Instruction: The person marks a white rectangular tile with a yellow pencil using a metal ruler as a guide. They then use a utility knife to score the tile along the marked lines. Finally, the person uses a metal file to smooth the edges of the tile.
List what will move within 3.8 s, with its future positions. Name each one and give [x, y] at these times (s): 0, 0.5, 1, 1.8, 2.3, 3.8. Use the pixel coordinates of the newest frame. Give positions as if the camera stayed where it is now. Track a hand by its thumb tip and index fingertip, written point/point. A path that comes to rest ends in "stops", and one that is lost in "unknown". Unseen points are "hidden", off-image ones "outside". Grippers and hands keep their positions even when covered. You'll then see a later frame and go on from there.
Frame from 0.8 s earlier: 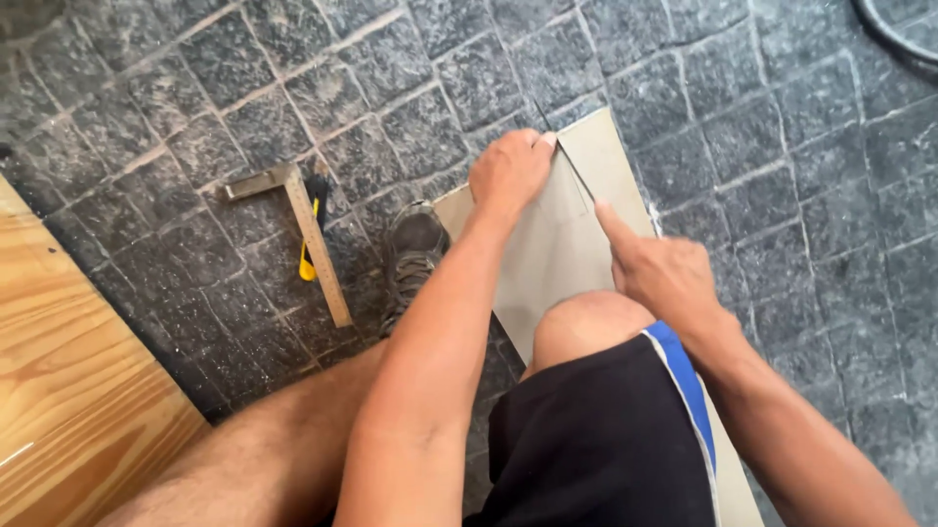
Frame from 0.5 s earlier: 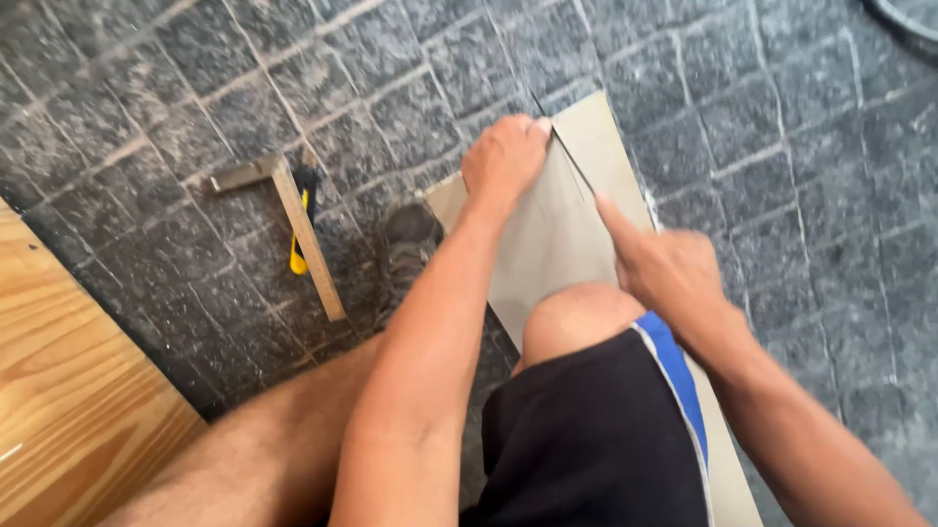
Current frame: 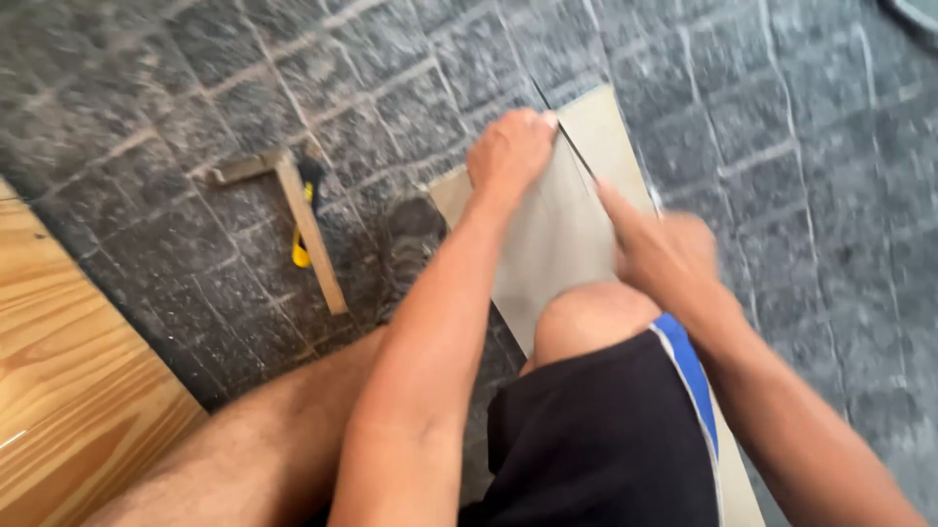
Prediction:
thin metal saw blade tool: [577, 154] [561, 138] [572, 151] [577, 150] [588, 161] [578, 154]
right hand: [618, 240]/[595, 184] [589, 203]/[571, 161] [610, 233]/[588, 181] [622, 236]/[598, 189] [643, 263]/[622, 206] [624, 242]/[597, 195]

